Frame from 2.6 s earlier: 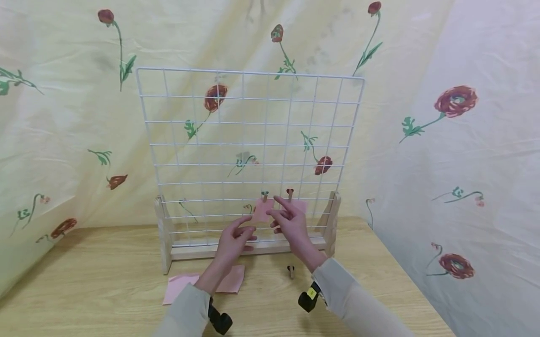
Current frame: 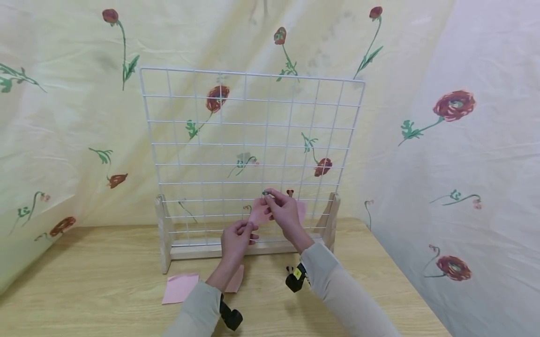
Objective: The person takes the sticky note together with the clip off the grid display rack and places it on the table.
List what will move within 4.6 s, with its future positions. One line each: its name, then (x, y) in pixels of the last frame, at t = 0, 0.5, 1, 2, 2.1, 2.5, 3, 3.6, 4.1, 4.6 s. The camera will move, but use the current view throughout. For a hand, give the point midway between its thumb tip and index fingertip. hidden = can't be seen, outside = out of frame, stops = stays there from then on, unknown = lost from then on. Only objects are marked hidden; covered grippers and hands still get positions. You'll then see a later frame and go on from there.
pink sticky note: (259, 213) (260, 213) (261, 214) (262, 216) (261, 217) (260, 220) (260, 227) (264, 239) (263, 247) (260, 254)
small wooden clip with green top: (266, 194) (266, 195) (267, 195) (268, 190) (268, 190) (268, 191) (271, 196) (273, 203) (277, 210) (285, 221)
left hand: (262, 223) (262, 223) (262, 224) (260, 227) (260, 227) (259, 232) (259, 239) (261, 251) (260, 259) (258, 266)
right hand: (273, 194) (274, 195) (274, 195) (275, 190) (275, 190) (276, 190) (277, 196) (279, 205) (285, 211) (293, 223)

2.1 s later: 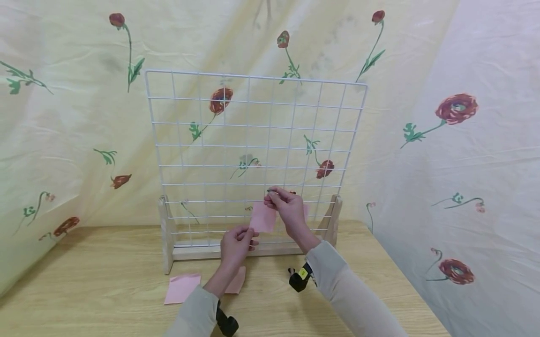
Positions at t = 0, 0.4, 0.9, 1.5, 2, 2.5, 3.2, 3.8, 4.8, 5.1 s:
pink sticky note: (263, 218) (262, 221) (262, 228) (266, 240) (265, 249) (262, 255) (261, 265) (261, 273) (261, 278) (261, 278)
small wooden clip with green top: (270, 192) (271, 192) (273, 198) (275, 204) (280, 211) (288, 223) (306, 239) (320, 247) (325, 262) (325, 264)
left hand: (262, 229) (261, 233) (261, 240) (264, 253) (263, 261) (260, 267) (259, 276) (259, 283) stops
right hand: (278, 191) (279, 192) (280, 198) (282, 206) (287, 212) (295, 224) (314, 239) (329, 248) (334, 263) (333, 265)

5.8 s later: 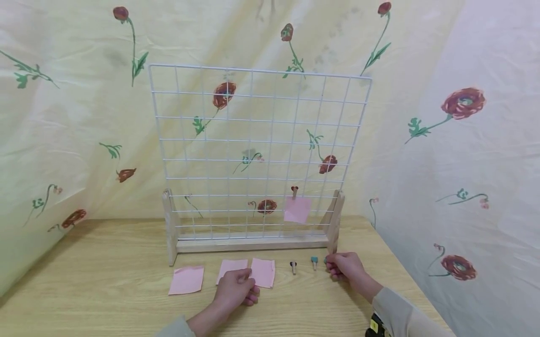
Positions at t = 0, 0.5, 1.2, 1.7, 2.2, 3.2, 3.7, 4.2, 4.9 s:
left hand: (261, 276) (261, 276) (265, 263) (279, 246) (289, 237) (297, 225) (303, 222) stops
right hand: (336, 261) (336, 261) (336, 245) (330, 227) (319, 213) (304, 191) stops

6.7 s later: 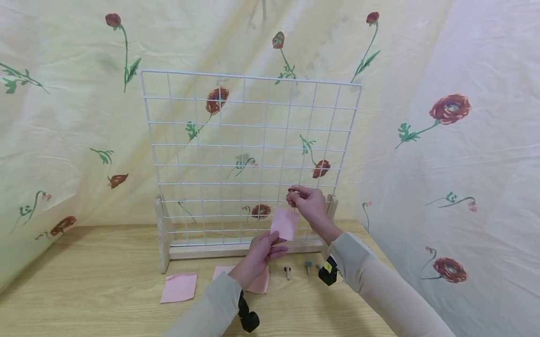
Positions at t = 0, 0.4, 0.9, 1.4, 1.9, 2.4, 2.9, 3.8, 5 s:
pink sticky note: (284, 224) (283, 224) (276, 225) (268, 227) (259, 232) (244, 240) (231, 251) (209, 262) (190, 282)
small wooden clip with red top: (292, 191) (292, 191) (292, 190) (291, 191) (289, 191) (290, 196) (293, 199) (292, 212) (295, 229)
left hand: (289, 233) (287, 234) (280, 235) (272, 237) (262, 241) (246, 250) (232, 261) (211, 275) (193, 297)
right hand: (297, 191) (298, 191) (298, 191) (298, 191) (296, 192) (297, 196) (300, 200) (299, 212) (303, 229)

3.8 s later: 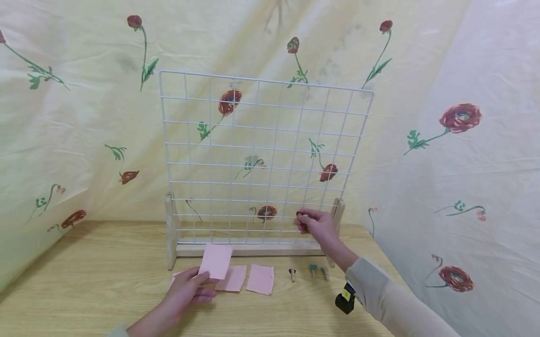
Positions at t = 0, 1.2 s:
pink sticky note: (216, 261) (198, 280)
small wooden clip with red top: (300, 214) (302, 231)
left hand: (218, 274) (200, 295)
right hand: (307, 215) (310, 232)

